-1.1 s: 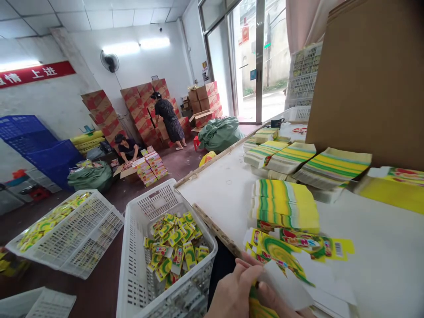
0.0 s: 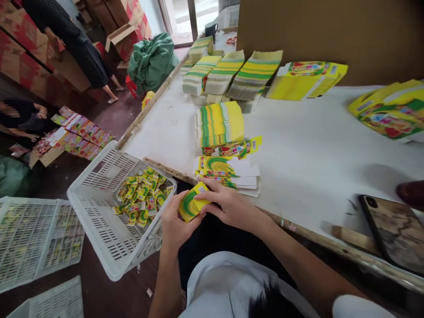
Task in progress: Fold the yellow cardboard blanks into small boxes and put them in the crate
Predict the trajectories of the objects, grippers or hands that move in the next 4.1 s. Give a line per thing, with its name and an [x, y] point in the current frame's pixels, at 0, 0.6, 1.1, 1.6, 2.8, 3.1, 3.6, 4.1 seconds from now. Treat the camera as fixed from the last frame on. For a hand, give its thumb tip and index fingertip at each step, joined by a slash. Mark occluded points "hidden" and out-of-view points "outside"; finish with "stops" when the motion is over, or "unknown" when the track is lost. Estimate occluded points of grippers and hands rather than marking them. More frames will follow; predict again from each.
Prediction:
yellow-green cardboard box blank: [194, 201] [166, 191] hidden hidden hidden hidden hidden hidden
yellow-green cardboard box blank: [224, 167] [224, 167] [209, 175] [177, 203] [193, 199] [206, 206] [198, 197] [196, 199]
left hand: [201, 212]/[188, 193] [179, 202]/[158, 186] [199, 204]/[188, 186] [163, 215]/[179, 195] [205, 216]/[188, 192] [212, 218]/[200, 198] [202, 210]/[188, 192] [203, 211]/[190, 193]
right hand: [203, 205]/[194, 200] [208, 188]/[207, 167] [221, 185]/[218, 175] [192, 219]/[191, 206] [202, 205]/[197, 192] [197, 208]/[186, 187] [208, 199]/[195, 189] [205, 206]/[194, 203]

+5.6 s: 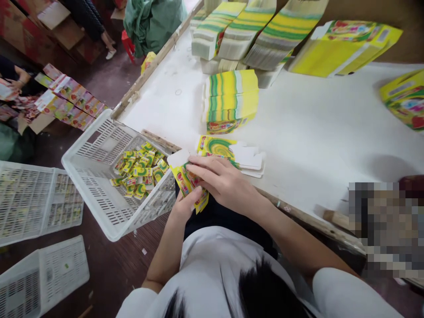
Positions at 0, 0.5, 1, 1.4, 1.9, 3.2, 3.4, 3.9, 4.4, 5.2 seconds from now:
yellow-green cardboard box blank: [189, 181] [201, 179] [195, 185] [189, 183] [179, 180] [191, 171] [192, 171] [191, 174] stops
left hand: [204, 188]/[205, 172] [210, 192]/[216, 174] [213, 194]/[203, 180] [195, 191]/[192, 177] [189, 187]/[187, 178] [190, 172]/[187, 165] [191, 172]/[187, 162] [208, 178]/[179, 153] [205, 176]/[182, 154] [204, 175]/[188, 157]
right hand: [201, 178]/[187, 169] [206, 176]/[205, 181] [206, 191]/[200, 186] [193, 193]/[186, 170] [188, 196]/[181, 172] [202, 180]/[194, 176] [202, 180]/[193, 174] [197, 188]/[197, 192] [194, 190]/[194, 191] [193, 190]/[192, 188]

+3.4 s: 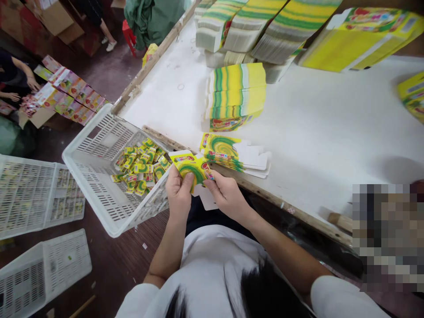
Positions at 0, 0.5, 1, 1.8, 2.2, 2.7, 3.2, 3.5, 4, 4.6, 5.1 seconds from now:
yellow-green cardboard box blank: [193, 170] [192, 174] [191, 174] [192, 174] [193, 174] [191, 177] [185, 179] [184, 181] [186, 180] [200, 184] [205, 184]
left hand: [193, 171]/[189, 161] [210, 178]/[181, 152] [207, 176]/[184, 153] [206, 175]/[189, 156] [207, 175]/[192, 157] [201, 177]/[190, 157] [202, 183]/[192, 163] [194, 183]/[193, 165] [174, 174]/[179, 165] [209, 196]/[192, 168] [209, 198]/[201, 180]
right hand: [204, 180]/[195, 174] [199, 188]/[199, 193] [196, 190]/[195, 191] [195, 190]/[193, 187] [195, 189]/[194, 187] [193, 194]/[188, 176] [197, 190]/[188, 171] [196, 196]/[190, 170] [207, 207]/[193, 174] [207, 176]/[207, 190] [213, 185]/[208, 183]

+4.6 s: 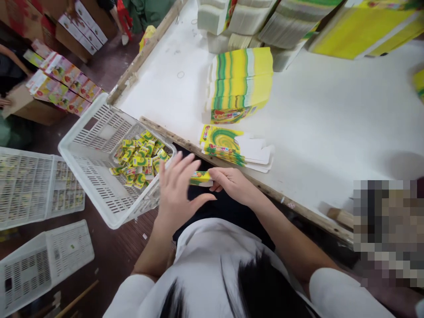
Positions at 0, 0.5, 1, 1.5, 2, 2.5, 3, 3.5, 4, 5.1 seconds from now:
yellow-green cardboard box blank: [199, 178] [205, 179] [204, 177] [208, 180] [200, 179] [202, 177] [188, 169] hidden hidden hidden
yellow-green cardboard box blank: [233, 143] [233, 143] [233, 143] [233, 143] [233, 143] [233, 143] [233, 143] [225, 143] [219, 148] [190, 173]
left hand: [208, 190]/[191, 161] [208, 192]/[200, 174] [214, 188]/[195, 172] [209, 194]/[206, 181] [202, 188]/[196, 169] [204, 188]/[199, 169] [189, 179]/[176, 160] [201, 178]/[195, 164] [208, 178]/[205, 167] [176, 170]/[185, 155]
right hand: [207, 170]/[206, 185] [213, 180]/[208, 178] [211, 173]/[197, 168] [202, 184]/[193, 161] [206, 181]/[199, 158] [207, 184]/[197, 176] [206, 178]/[202, 151] [229, 151]/[231, 139] [229, 155]/[229, 148] [193, 189]/[204, 179]

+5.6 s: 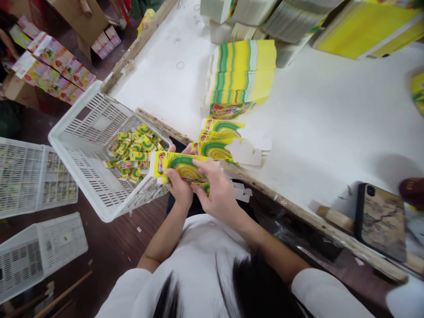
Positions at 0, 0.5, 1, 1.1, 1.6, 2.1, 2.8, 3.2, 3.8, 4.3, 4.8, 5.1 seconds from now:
yellow-green cardboard box blank: [182, 168] [175, 171] [183, 173] [184, 172] [200, 164] [203, 155] [211, 156] [218, 161] [221, 163] [222, 165] [232, 163] [231, 168]
left hand: [161, 167]/[177, 146] [158, 160]/[178, 159] [170, 161]/[171, 163] [169, 163]/[169, 163] [203, 179]/[193, 157] [206, 174]/[190, 153] [217, 178]/[198, 147] [217, 179]/[203, 147] [217, 178]/[204, 146] [220, 181]/[196, 141] [201, 179]/[171, 146] [199, 177]/[196, 152]
right hand: [195, 183]/[192, 164] [184, 195]/[181, 175] [187, 188]/[187, 182] [193, 181]/[190, 182] [202, 171]/[188, 174] [210, 168]/[213, 146] [208, 174]/[205, 150] [204, 178]/[200, 159] [201, 181]/[205, 156] [201, 184]/[207, 157] [240, 168]/[231, 154] [246, 184]/[229, 156]

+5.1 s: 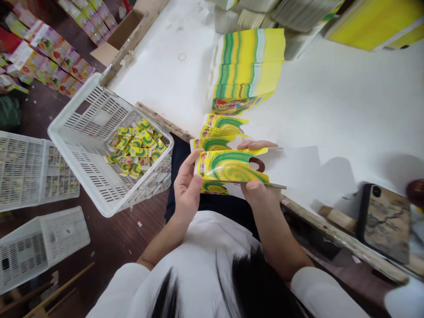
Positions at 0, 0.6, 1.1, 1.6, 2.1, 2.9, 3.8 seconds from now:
yellow-green cardboard box blank: [233, 167] [229, 167] [224, 165] [223, 165] [201, 175] [200, 171] hidden
left hand: [200, 175]/[197, 149] [204, 173]/[194, 154] [218, 181]/[207, 156] [217, 183]/[212, 154] [210, 179]/[204, 156] [199, 180]/[191, 159] [209, 194]/[211, 194]
right hand: [249, 184]/[232, 153] [232, 171]/[235, 157] [223, 185]/[207, 158] [224, 163]/[204, 149] [201, 182]/[194, 153] [208, 180]/[199, 168] [217, 194]/[210, 184]

